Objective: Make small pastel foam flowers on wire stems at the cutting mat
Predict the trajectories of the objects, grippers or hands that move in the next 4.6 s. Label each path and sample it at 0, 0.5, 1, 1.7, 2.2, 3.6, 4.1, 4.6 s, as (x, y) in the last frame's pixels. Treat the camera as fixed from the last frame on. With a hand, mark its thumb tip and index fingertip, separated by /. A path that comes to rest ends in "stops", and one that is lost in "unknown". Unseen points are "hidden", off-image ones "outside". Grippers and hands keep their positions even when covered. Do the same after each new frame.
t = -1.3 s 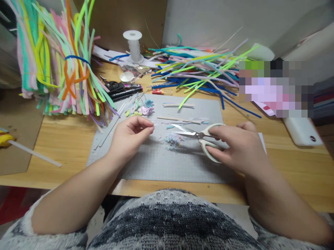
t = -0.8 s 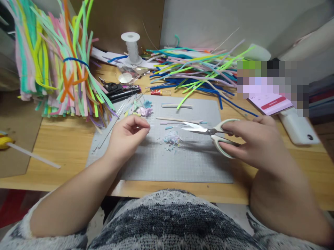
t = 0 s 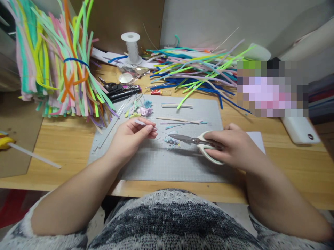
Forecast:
white-handled scissors: (196, 141) (193, 139) (189, 140) (189, 141) (189, 142) (193, 141) stops
right hand: (204, 148)/(205, 145) (200, 147)/(201, 141) (196, 147)/(198, 143) (196, 149)/(197, 144) (195, 151)/(196, 146) (200, 148)/(205, 146) (198, 149)/(200, 143) (198, 149)/(199, 143)

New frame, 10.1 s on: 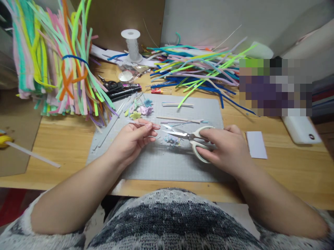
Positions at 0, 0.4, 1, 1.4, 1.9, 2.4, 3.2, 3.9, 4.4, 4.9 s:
white-handled scissors: (190, 137) (190, 138) (190, 140) (194, 137) (192, 136) (192, 135) (198, 132) (193, 139) stops
right hand: (197, 145)/(200, 141) (196, 146)/(200, 145) (196, 147)/(200, 148) (200, 146)/(202, 140) (197, 144)/(201, 141) (198, 143)/(202, 139) (203, 141)/(207, 140) (199, 147)/(201, 143) stops

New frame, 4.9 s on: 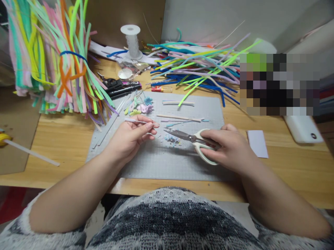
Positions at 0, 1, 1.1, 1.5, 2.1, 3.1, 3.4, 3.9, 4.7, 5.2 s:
white-handled scissors: (193, 139) (193, 137) (193, 137) (193, 138) (192, 141) (186, 148) (183, 150) (181, 156) (185, 153) (186, 153)
short lilac pipe cleaner piece: (141, 122) (142, 122) (142, 122) (141, 122) (136, 119) (176, 112) (185, 111) stops
left hand: (157, 125)/(152, 123) (155, 125)/(151, 122) (155, 124)/(151, 122) (154, 124)/(150, 122) (154, 122)/(149, 121) (167, 109)/(175, 110) (180, 108)/(182, 106) (243, 134)/(256, 140) (221, 109)/(229, 109) (166, 108)/(166, 109)
right hand: (198, 146)/(199, 142) (199, 145)/(200, 142) (200, 145)/(200, 142) (199, 146)/(200, 144) (200, 148)/(202, 145) (198, 155)/(200, 151) (194, 156)/(197, 152) (196, 163)/(194, 156) (198, 159)/(199, 154) (197, 159)/(200, 156)

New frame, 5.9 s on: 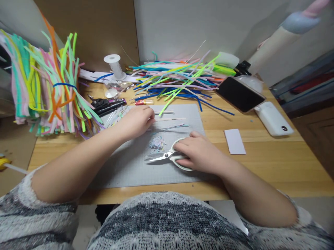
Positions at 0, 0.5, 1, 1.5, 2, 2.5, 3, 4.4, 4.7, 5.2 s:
white-handled scissors: (168, 155) (172, 150) (170, 152) (171, 154) (171, 155) (172, 157) (177, 136) (172, 141) stops
short peach pipe cleaner piece: (167, 121) (155, 122) (160, 118) (177, 129) (153, 118) (147, 114) (152, 133) (153, 140) (153, 141) (149, 137)
left hand: (153, 120)/(152, 122) (139, 132)/(143, 132) (152, 125)/(155, 129) (161, 133)/(162, 136) (150, 130)/(153, 130) (151, 126)/(150, 128) (133, 139)/(139, 136) (138, 141)/(141, 143) (138, 142)/(141, 144) (135, 137)/(136, 135)
right hand: (178, 159)/(181, 157) (182, 155)/(181, 149) (181, 157)/(182, 153) (181, 158)/(183, 154) (182, 160)/(183, 156) (183, 160)/(183, 156) (184, 143)/(184, 134) (180, 147)/(180, 138) (179, 147)/(180, 140) (179, 146)/(180, 142)

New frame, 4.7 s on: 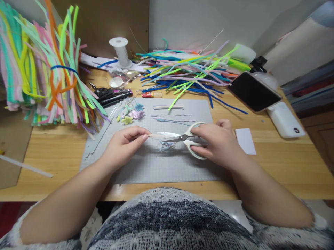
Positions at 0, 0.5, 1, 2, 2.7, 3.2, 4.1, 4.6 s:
short peach pipe cleaner piece: (160, 136) (156, 132) (152, 125) (151, 125) (149, 124) (148, 123) (151, 128) (151, 130)
left hand: (148, 137)/(150, 139) (144, 132)/(145, 130) (136, 123)/(133, 123) (135, 124)/(133, 122) (134, 123)/(130, 121) (134, 121)/(130, 120) (144, 129)/(138, 127) (145, 132)/(140, 129)

